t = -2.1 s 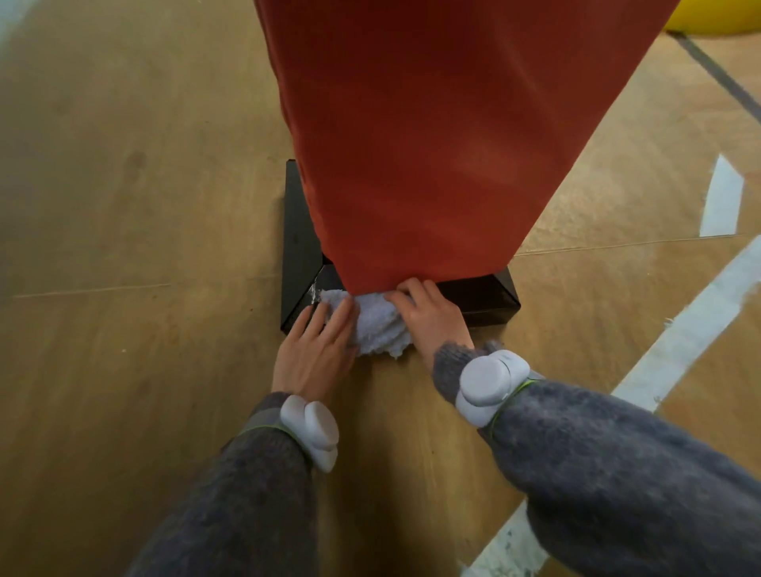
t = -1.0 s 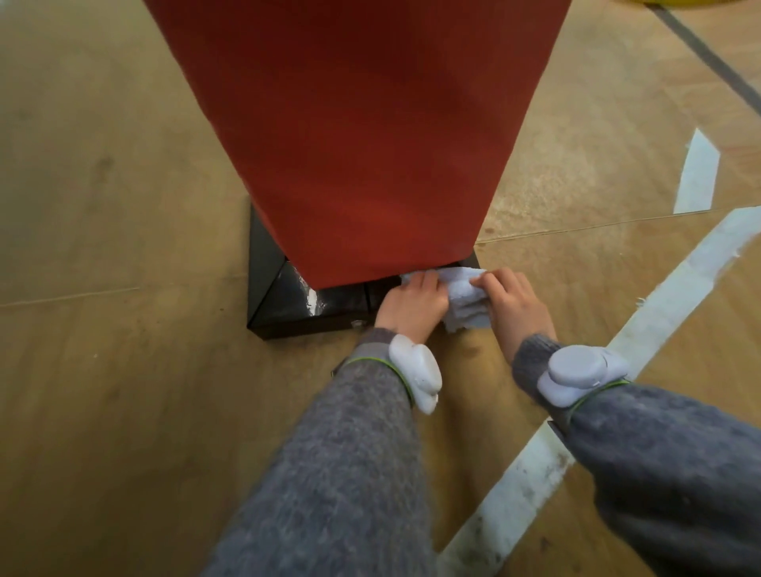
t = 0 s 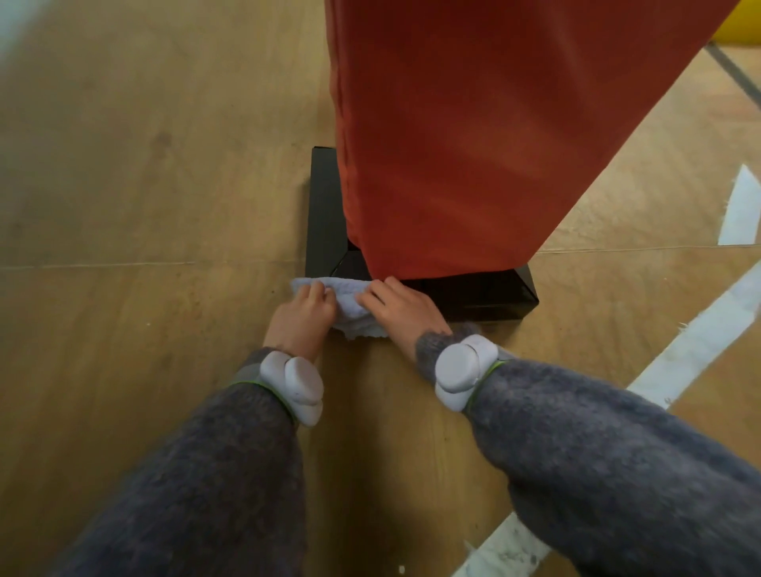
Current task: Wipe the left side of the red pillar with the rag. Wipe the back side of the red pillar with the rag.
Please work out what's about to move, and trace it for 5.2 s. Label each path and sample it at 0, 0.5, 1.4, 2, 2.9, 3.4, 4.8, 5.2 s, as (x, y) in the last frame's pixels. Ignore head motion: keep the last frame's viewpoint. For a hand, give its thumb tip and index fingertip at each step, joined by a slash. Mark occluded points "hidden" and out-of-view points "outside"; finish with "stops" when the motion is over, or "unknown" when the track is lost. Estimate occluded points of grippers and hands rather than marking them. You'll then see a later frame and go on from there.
light blue rag: (347, 305) (492, 305) (510, 266) hidden hidden hidden hidden hidden
left hand: (305, 334)/(316, 304) (449, 319)/(449, 320) (463, 302)/(473, 263) unknown
right hand: (386, 321)/(371, 310) (525, 305)/(506, 302) (528, 279)/(530, 254) unknown

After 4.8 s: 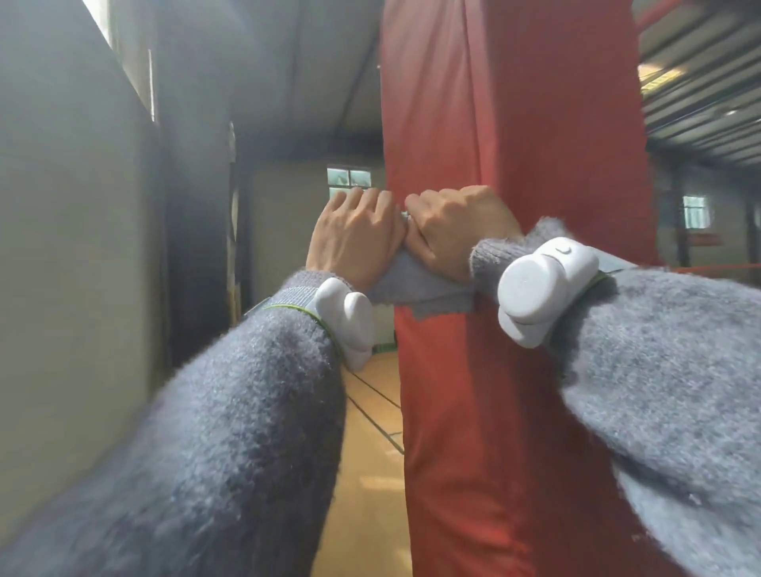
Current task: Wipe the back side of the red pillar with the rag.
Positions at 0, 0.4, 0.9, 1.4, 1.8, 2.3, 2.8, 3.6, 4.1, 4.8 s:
light blue rag: (404, 271) (422, 252) (440, 209) (456, 184) (459, 168) (455, 144) (448, 161) (439, 227) (417, 160) (421, 234)
left hand: (388, 201)/(376, 217) (394, 185)/(387, 204) (407, 149)/(411, 165) (428, 181)/(429, 146) (444, 181)/(441, 135) (443, 157)/(436, 117) (437, 170)/(432, 133) (438, 239)/(429, 195) (402, 172)/(402, 124) (424, 244)/(418, 205)
right hand: (412, 213)/(423, 223) (413, 200)/(430, 207) (418, 162)/(447, 162) (447, 128)/(471, 130) (453, 140)/(471, 110) (444, 119)/(456, 85) (435, 147)/(449, 100) (435, 209)/(436, 175) (410, 138)/(417, 106) (414, 218)/(415, 187)

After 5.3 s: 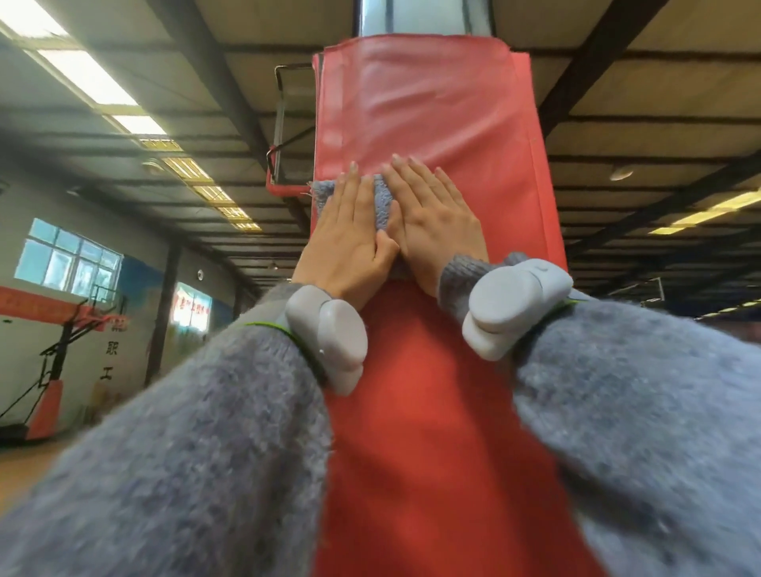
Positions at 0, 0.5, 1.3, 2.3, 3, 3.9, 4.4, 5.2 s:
light blue rag: (380, 221) (376, 267) (368, 395) (416, 319) (452, 460) (513, 499) (518, 371) outside
left hand: (381, 231)/(365, 168) (381, 283)/(361, 219) (369, 418)/(350, 344) (418, 336)/(395, 271) (458, 480)/(428, 399) (514, 532)/(487, 446) (523, 396)/(496, 325) outside
right hand: (397, 194)/(394, 167) (393, 248)/(388, 210) (392, 383)/(382, 331) (439, 301)/(429, 257) (476, 440)/(457, 381) (535, 498)/(525, 430) (542, 364)/(533, 312) outside

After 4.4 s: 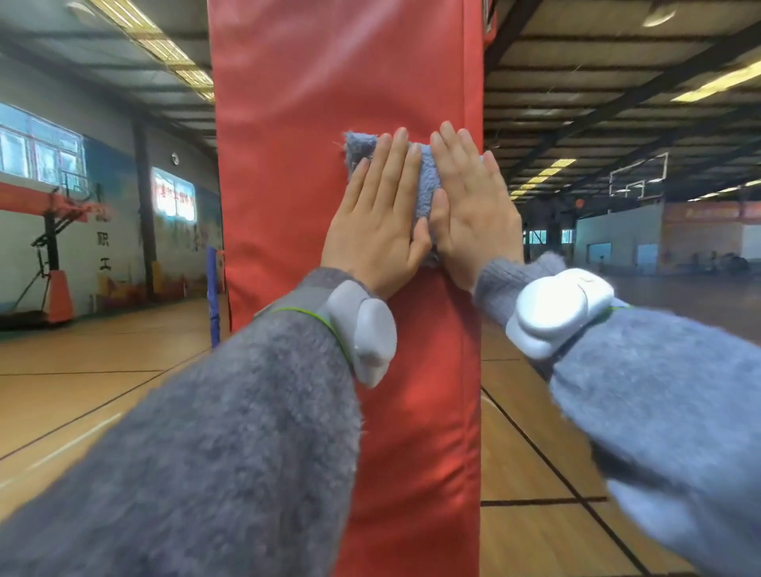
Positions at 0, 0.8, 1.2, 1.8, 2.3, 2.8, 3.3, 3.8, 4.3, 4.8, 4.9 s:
light blue rag: (421, 193) (426, 414) (383, 307) (358, 429) (317, 306) (285, 468) (294, 377) (320, 497) (375, 378) (400, 496) (401, 492)
left hand: (419, 211)/(404, 147) (420, 436)/(427, 376) (382, 328)/(362, 269) (358, 456)/(349, 394) (317, 324)/(292, 265) (290, 488)/(263, 437) (298, 389)/(267, 337) (322, 510)/(302, 458) (367, 398)/(353, 339) (394, 517)/(389, 457) (393, 511)/(381, 453)
right hand: (441, 184)/(442, 134) (438, 411)/(442, 364) (403, 306)/(402, 258) (374, 437)/(374, 381) (332, 305)/(334, 256) (302, 475)/(297, 416) (315, 373)/(299, 331) (340, 504)/(339, 448) (385, 389)/(402, 333) (406, 513)/(422, 451) (408, 507)/(422, 446)

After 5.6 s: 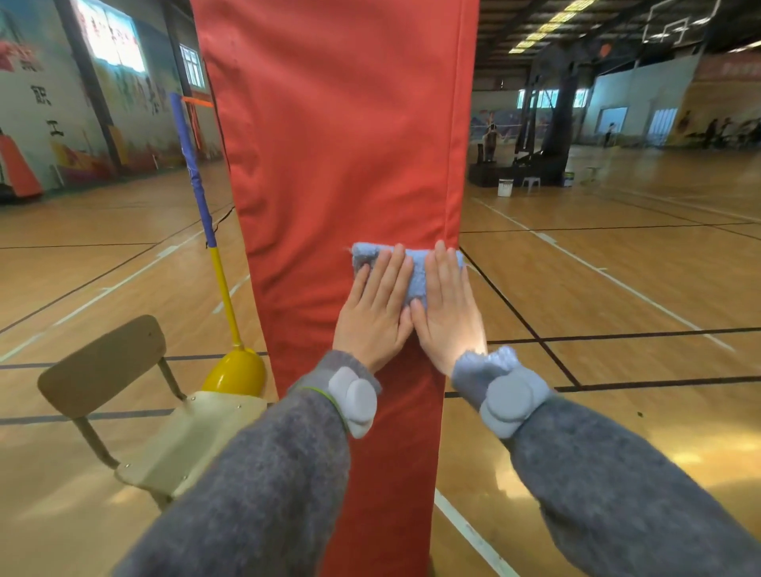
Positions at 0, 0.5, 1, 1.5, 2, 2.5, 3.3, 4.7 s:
light blue rag: (414, 276) (410, 255) (379, 277) (357, 289) (314, 320) (298, 283) (312, 345) (393, 326)
left hand: (411, 295)/(408, 249) (402, 274)/(392, 226) (375, 295)/(363, 254) (353, 308)/(338, 264) (316, 339)/(295, 299) (298, 300)/(275, 254) (310, 359)/(291, 317) (386, 345)/(379, 303)
right hand: (415, 292)/(439, 247) (413, 268)/(431, 226) (385, 293)/(400, 247) (364, 303)/(378, 256) (325, 335)/(329, 292) (312, 298)/(315, 252) (329, 355)/(325, 313) (408, 345)/(411, 303)

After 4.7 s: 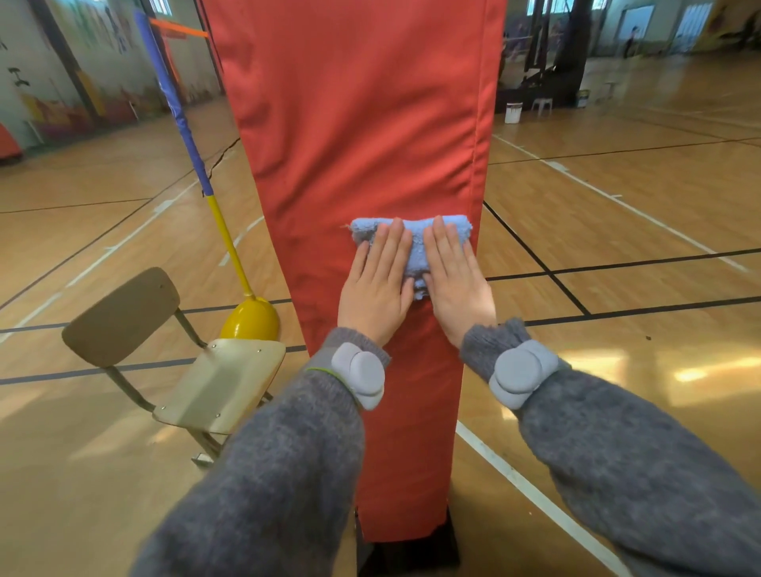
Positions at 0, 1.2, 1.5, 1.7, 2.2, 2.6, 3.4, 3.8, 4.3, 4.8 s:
light blue rag: (414, 251) (437, 293) (427, 255) (416, 227) (402, 318) (370, 249) (349, 281) (331, 305) (343, 334) (359, 344)
left hand: (408, 271)/(399, 226) (426, 309)/(431, 262) (414, 274)/(411, 230) (399, 248)/(407, 211) (388, 327)/(397, 308) (359, 273)/(360, 241) (333, 294)/(340, 275) (315, 315)/(321, 297) (329, 340)/(333, 331) (336, 346)/(348, 343)
right hand: (430, 270)/(432, 225) (443, 318)/(449, 277) (439, 277)/(443, 236) (428, 259)/(431, 211) (420, 342)/(413, 314) (393, 265)/(384, 236) (370, 294)/(362, 273) (355, 309)/(345, 300) (354, 338)/(353, 327) (379, 342)/(369, 343)

